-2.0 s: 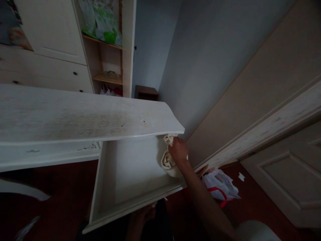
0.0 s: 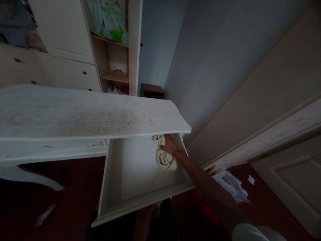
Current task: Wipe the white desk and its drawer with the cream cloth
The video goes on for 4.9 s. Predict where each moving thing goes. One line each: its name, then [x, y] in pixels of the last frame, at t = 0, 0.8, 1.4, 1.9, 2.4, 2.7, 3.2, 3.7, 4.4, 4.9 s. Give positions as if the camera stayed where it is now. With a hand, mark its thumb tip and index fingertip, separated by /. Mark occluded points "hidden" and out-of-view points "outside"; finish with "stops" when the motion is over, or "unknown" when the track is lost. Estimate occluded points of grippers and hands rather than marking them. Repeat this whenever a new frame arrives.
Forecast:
cream cloth: [165, 154] [133, 159] [135, 166] [131, 192] [142, 192] [144, 190] [135, 175] [136, 186] [166, 177] [169, 166]
white desk drawer: [143, 173] [153, 171] [154, 171] [157, 167] [158, 166] [158, 166] [157, 166] [156, 166] [155, 165] [148, 168]
left hand: [159, 201]/[157, 204] [154, 199]/[154, 196] [159, 202]/[160, 206] [159, 201]/[159, 205] [159, 202]/[160, 207] [160, 203]/[159, 207] [160, 203]/[159, 207] stops
right hand: [162, 146]/[163, 134] [119, 158]/[116, 150] [122, 171]/[117, 164] [124, 204]/[113, 202] [138, 196]/[132, 202] [137, 194]/[125, 185] [124, 198]/[118, 206] [128, 197]/[114, 205] [163, 184]/[154, 191] [169, 169]/[159, 161]

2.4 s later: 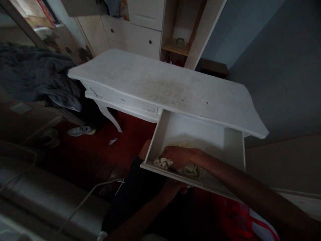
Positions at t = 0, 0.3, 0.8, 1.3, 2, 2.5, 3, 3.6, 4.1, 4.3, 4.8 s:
cream cloth: [177, 165] [178, 165] [173, 148] [171, 157] [202, 166] [209, 159] [205, 157] [206, 148] [193, 134] [181, 130] [167, 127]
white desk drawer: [198, 153] [198, 152] [197, 152] [196, 151] [195, 150] [187, 148] [185, 148] [184, 149] [190, 153] stops
right hand: [172, 165]/[166, 167] [172, 163]/[163, 151] [160, 160]/[155, 162] [163, 161]/[152, 160] [197, 171]/[185, 170] [208, 161]/[199, 148] [215, 162]/[204, 151] [218, 152]/[209, 137] [202, 136]/[201, 125] [190, 133]/[189, 120] [171, 128]/[169, 116]

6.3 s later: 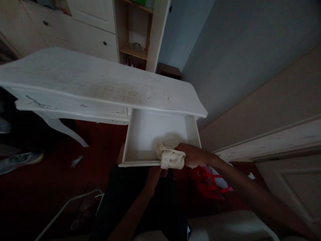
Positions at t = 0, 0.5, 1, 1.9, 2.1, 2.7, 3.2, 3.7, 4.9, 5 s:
cream cloth: [171, 157] [182, 152] [180, 125] [173, 95] [174, 95] [179, 96] stops
white desk drawer: [161, 139] [157, 141] [155, 143] [161, 144] [163, 143] [164, 141] [167, 139] [168, 138] [165, 121] [166, 120]
left hand: [166, 164]/[166, 168] [166, 166]/[164, 168] [166, 165]/[163, 167] [165, 165]/[165, 169] [165, 165]/[165, 168] [161, 166]/[163, 169] [165, 166]/[165, 168] [166, 160]/[168, 164] [164, 123]/[164, 130] [164, 121]/[164, 126]
right hand: [179, 162]/[175, 158] [191, 156]/[185, 151] [186, 126]/[180, 123] [178, 102]/[178, 91] [178, 100]/[178, 89] [200, 97]/[198, 101] [201, 98]/[198, 103] [199, 98]/[197, 103] stops

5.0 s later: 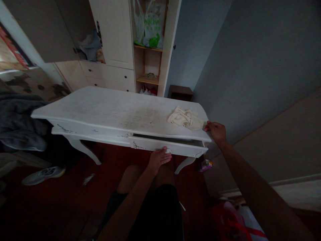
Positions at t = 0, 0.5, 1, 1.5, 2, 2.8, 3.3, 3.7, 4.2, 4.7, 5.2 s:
cream cloth: [185, 118] [185, 118] [185, 118] [185, 118] [185, 118] [181, 118] [173, 131] [165, 144] [136, 144] [148, 147] [175, 152]
left hand: [167, 146]/[168, 152] [168, 137]/[169, 143] [168, 137]/[168, 143] [167, 143]/[164, 148] [133, 112]/[131, 118] [129, 110]/[128, 114] [128, 110]/[128, 115] stops
right hand: [207, 120]/[205, 127] [207, 120]/[205, 127] [207, 120]/[205, 127] [207, 121]/[205, 128] [207, 121]/[205, 129] [176, 119]/[187, 112] [177, 134]/[178, 131] [164, 154]/[166, 148] [136, 144]/[142, 136] [149, 151]/[147, 141] [177, 158]/[178, 147]

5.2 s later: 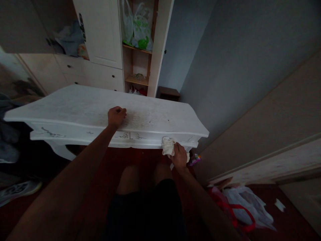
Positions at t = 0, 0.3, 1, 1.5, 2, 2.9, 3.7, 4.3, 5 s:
cream cloth: [172, 149] [190, 145] [148, 144] [157, 148] [193, 144] [156, 115] [162, 116] stops
white desk drawer: [161, 139] [161, 139] [161, 139] [161, 139] [161, 139] [161, 139] [161, 139] [166, 140] [168, 157]
right hand: [174, 153]/[174, 144] [192, 147]/[195, 141] [148, 146]/[147, 136] [159, 151]/[156, 142] [198, 149]/[195, 137] [160, 123]/[160, 108] [169, 138]/[164, 143] [166, 139]/[164, 141] [171, 174]/[167, 180]

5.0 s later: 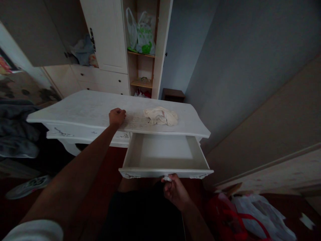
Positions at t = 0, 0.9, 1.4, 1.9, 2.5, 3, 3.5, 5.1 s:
cream cloth: [161, 116] [161, 116] [160, 118] [161, 126] [147, 141] [149, 141] [176, 143] hidden
white desk drawer: [166, 157] [164, 164] [165, 166] [165, 168] [167, 168] [168, 168] [162, 166] [165, 163]
left hand: [124, 112]/[125, 115] [128, 111]/[129, 114] [174, 121]/[169, 105] [167, 132]/[167, 120] [148, 144]/[149, 137] [155, 142]/[158, 135] [183, 144]/[186, 139] unknown
right hand: [167, 174]/[164, 179] [167, 195]/[161, 198] unknown

